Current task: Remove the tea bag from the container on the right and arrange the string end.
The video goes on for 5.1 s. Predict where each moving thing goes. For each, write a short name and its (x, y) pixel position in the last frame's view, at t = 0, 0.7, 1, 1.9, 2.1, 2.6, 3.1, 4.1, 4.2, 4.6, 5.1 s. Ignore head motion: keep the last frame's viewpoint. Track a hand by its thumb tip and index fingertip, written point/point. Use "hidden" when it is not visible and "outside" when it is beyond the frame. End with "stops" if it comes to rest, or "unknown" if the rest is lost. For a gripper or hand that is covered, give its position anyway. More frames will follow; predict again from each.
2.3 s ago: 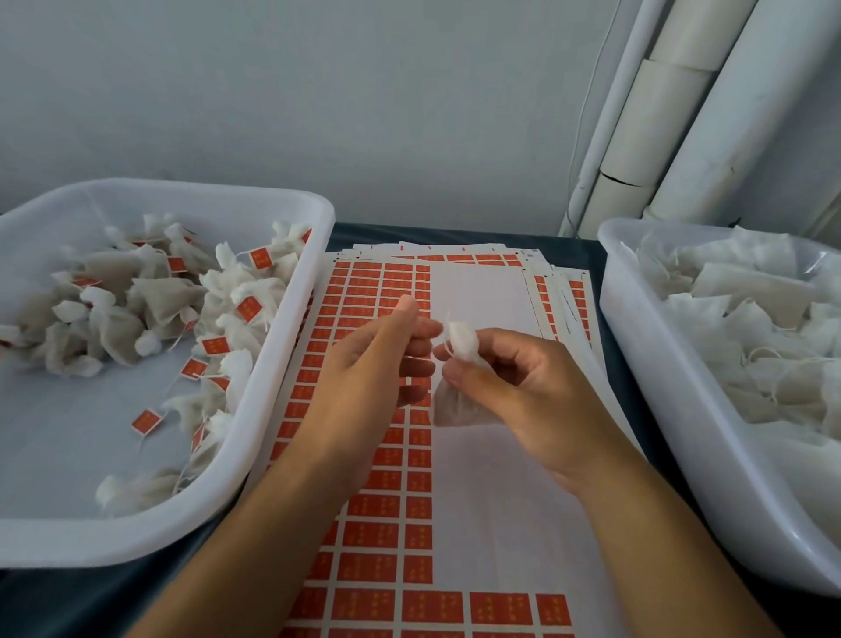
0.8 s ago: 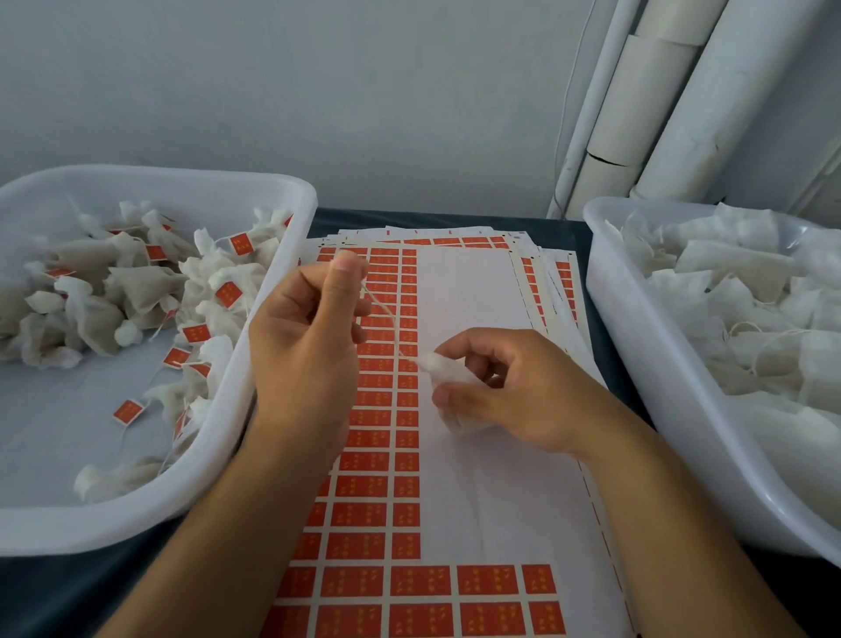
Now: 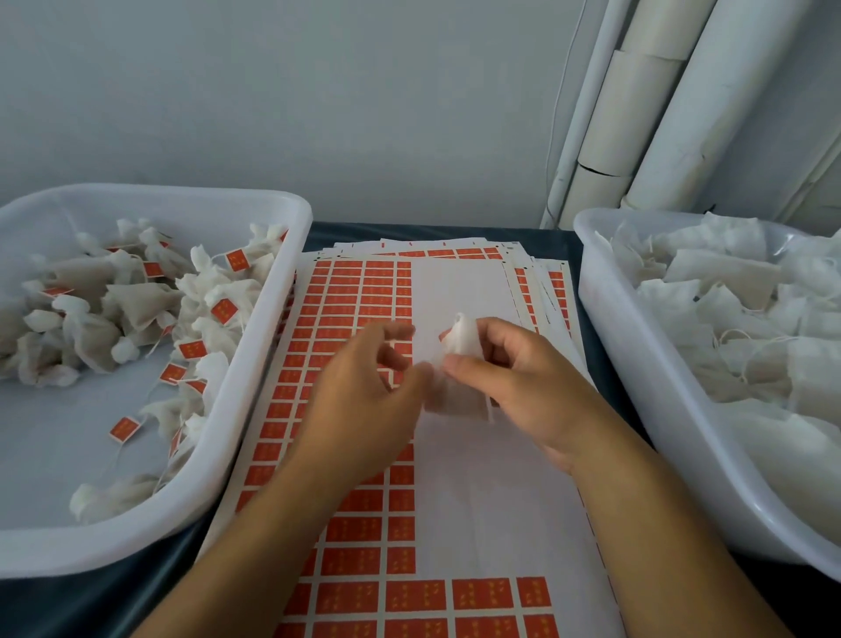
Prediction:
white cloth tea bag: (460, 379) (471, 385) (455, 385) (417, 340) (394, 319) (427, 378) (451, 400) (438, 385) (442, 384) (444, 379) (466, 359)
left hand: (431, 353)/(410, 312) (472, 386)/(455, 356) (464, 382)/(443, 400) (413, 341)/(462, 354) (387, 320)/(430, 352) (463, 403)/(433, 419) (454, 372)/(464, 429) (401, 331)/(429, 350) (399, 330)/(427, 353) (401, 312)/(428, 362) (443, 335)/(465, 343)
right hand: (438, 351)/(439, 336) (472, 319)/(445, 331) (463, 315)/(432, 323) (426, 360)/(405, 396) (441, 350)/(420, 394) (468, 318)/(442, 358) (437, 350)/(411, 339) (411, 382)/(403, 353) (410, 379)/(404, 355) (413, 369)/(411, 358) (462, 314)/(449, 326)

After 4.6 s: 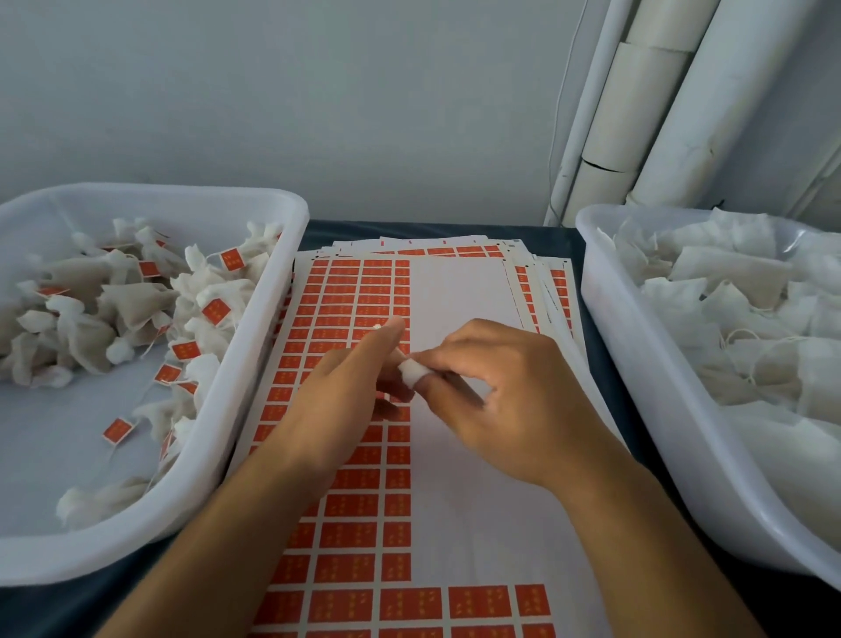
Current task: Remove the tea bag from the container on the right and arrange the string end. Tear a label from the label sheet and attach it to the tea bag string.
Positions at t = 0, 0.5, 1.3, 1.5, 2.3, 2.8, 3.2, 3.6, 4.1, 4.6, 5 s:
white cloth tea bag: (440, 381) (461, 361) (467, 380) (470, 383) (465, 380) (459, 357) (463, 362) (486, 333) (433, 418) stops
sheet of red labels: (411, 428) (411, 428) (411, 428) (411, 428) (411, 428) (411, 428) (411, 428) (411, 428) (411, 428) (411, 428) (421, 505)
left hand: (395, 312)/(425, 364) (437, 337)/(460, 344) (454, 337)/(436, 326) (449, 339)/(436, 304) (428, 337)/(414, 334) (413, 321)/(407, 319) (382, 299)/(377, 300) (432, 340)/(427, 340) (397, 352)/(393, 308) (579, 614)/(577, 531) outside
right hand: (407, 371)/(407, 360) (457, 315)/(444, 327) (456, 324)/(428, 323) (456, 327)/(426, 326) (451, 318)/(423, 329) (454, 304)/(439, 317) (449, 305)/(438, 278) (499, 280)/(475, 264) (491, 367)/(485, 352) (590, 530)/(586, 478) (595, 532)/(604, 465)

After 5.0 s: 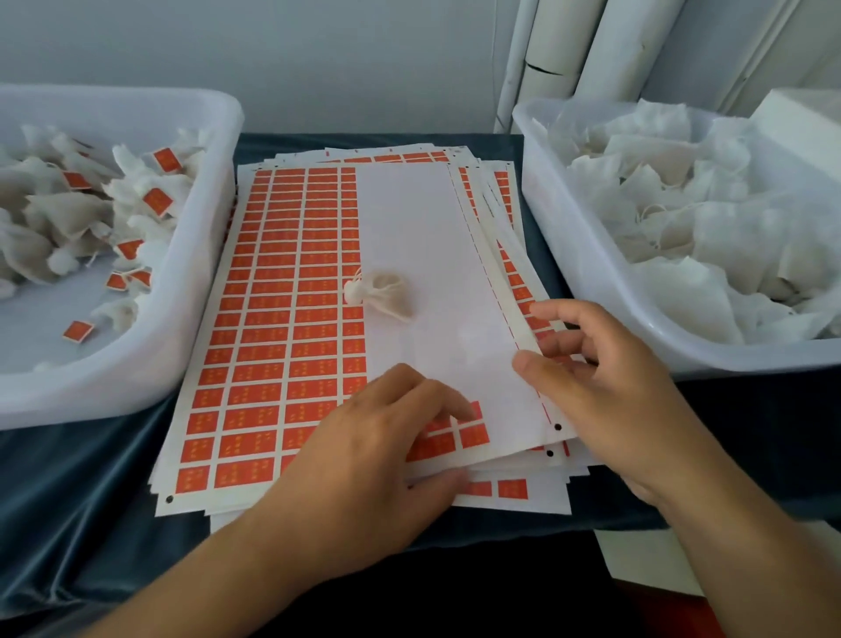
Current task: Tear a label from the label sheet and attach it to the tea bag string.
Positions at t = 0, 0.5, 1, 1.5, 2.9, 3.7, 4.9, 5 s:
white cloth tea bag: (380, 293) (380, 293) (380, 293) (380, 293) (380, 293) (380, 293) (379, 274) (381, 275)
small red label: (459, 438) (459, 438) (460, 427) (439, 437) hidden (399, 206) (364, 241) (361, 245)
sheet of red labels: (364, 316) (358, 317) (359, 318) (364, 317) (362, 290) stops
left hand: (489, 481)/(490, 425) (484, 436)/(472, 403) (484, 438)/(462, 429) (479, 426)/(475, 423) (370, 220)/(366, 212) (389, 257)/(368, 203) (364, 252)/(345, 154) (368, 256)/(350, 152)
right hand: (515, 351)/(525, 303) (483, 422)/(499, 304) (488, 401)/(502, 313) (493, 405)/(490, 327) (370, 187)/(370, 222) (413, 196)/(412, 193) (372, 234)/(387, 211) (367, 237)/(383, 213)

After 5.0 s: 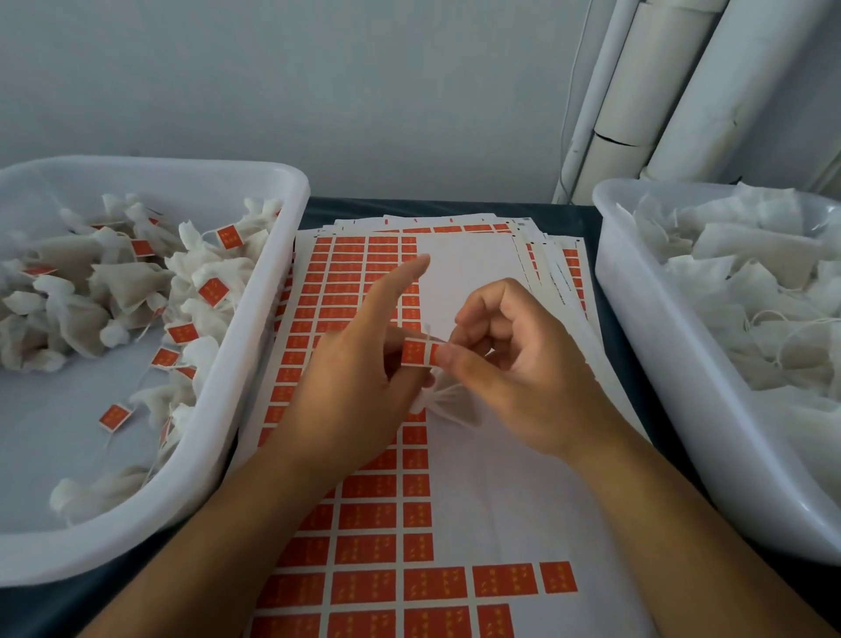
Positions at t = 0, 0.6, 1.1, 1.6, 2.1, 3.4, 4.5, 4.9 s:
white cloth tea bag: (449, 397) (450, 401) (459, 397) (448, 403) (440, 402) (439, 409) stops
small red label: (426, 353) (423, 360) (446, 319) (439, 320) (431, 312) (444, 324) (458, 341) (449, 332)
left hand: (430, 358)/(423, 250) (426, 366)/(444, 261) (459, 348)/(441, 269) (448, 321)/(454, 326) (439, 312)/(445, 334) (464, 333)/(444, 307) (447, 341)/(468, 333) (447, 325)/(455, 339)
right hand: (434, 347)/(454, 319) (424, 347)/(428, 342) (460, 305)/(459, 302) (459, 305)/(459, 303) (456, 307)/(460, 278) (464, 310)/(459, 314) (467, 322)/(463, 317) (460, 315)/(460, 311)

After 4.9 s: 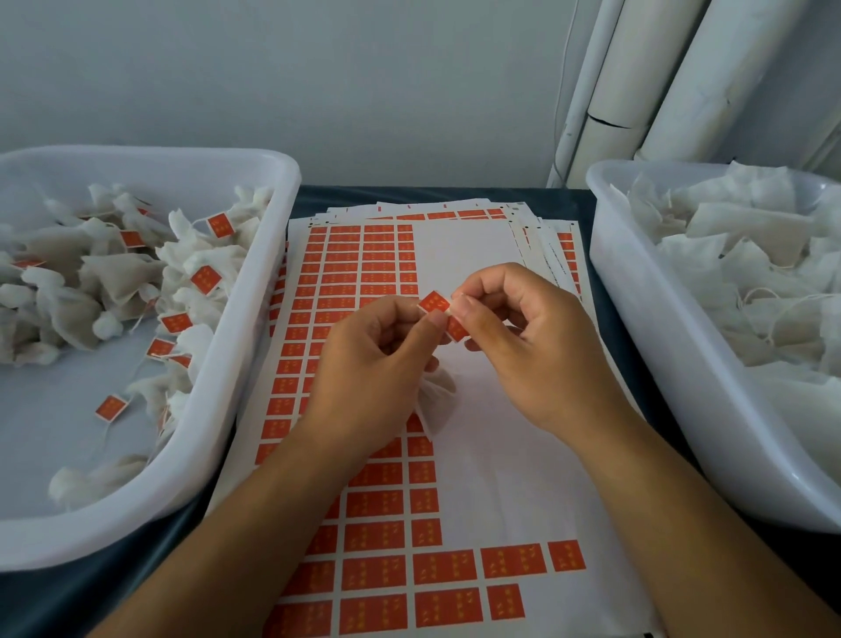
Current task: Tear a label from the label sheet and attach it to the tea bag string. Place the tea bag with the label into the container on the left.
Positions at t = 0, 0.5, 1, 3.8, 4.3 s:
white cloth tea bag: (436, 399) (438, 402) (433, 386) (100, 430) (100, 430)
small red label: (444, 316) (442, 313) (448, 306) (134, 439) (134, 439)
left hand: (442, 308)/(450, 322) (452, 310)/(437, 302) (446, 310)/(444, 297) (372, 279)/(392, 289) (393, 292)/(395, 297)
right hand: (455, 297)/(455, 294) (456, 296)/(460, 286) (461, 284)/(474, 271) (293, 213)/(308, 231) (712, 226)/(705, 217)

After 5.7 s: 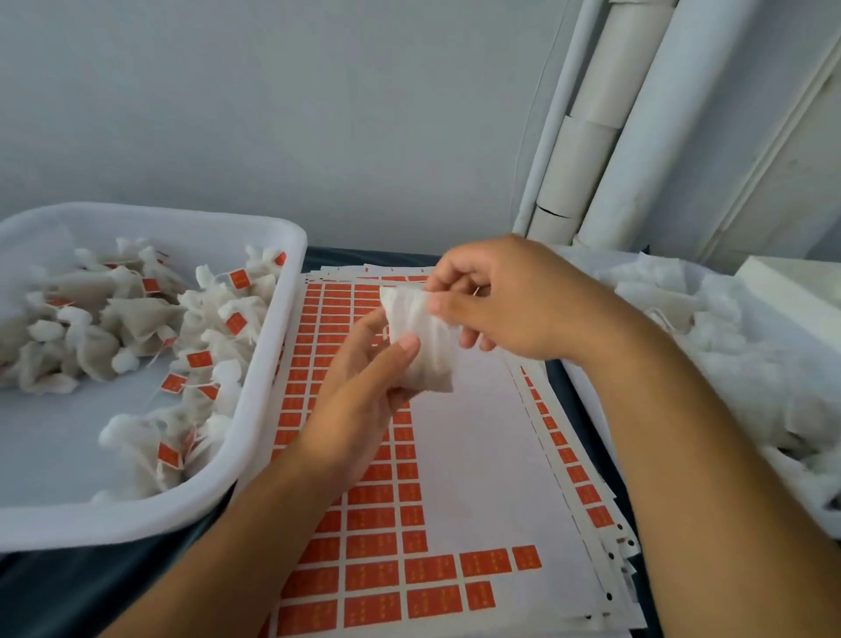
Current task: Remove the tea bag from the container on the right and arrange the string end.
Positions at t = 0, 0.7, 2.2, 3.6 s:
white cloth tea bag: (422, 338) (396, 362) (429, 392) (397, 338)
left hand: (422, 338)/(411, 300) (406, 342)/(398, 348) (436, 396)/(433, 389) (377, 319)/(403, 344)
right hand: (431, 297)/(427, 300) (428, 330)/(427, 353) (502, 294)/(490, 312) (420, 357)/(411, 382)

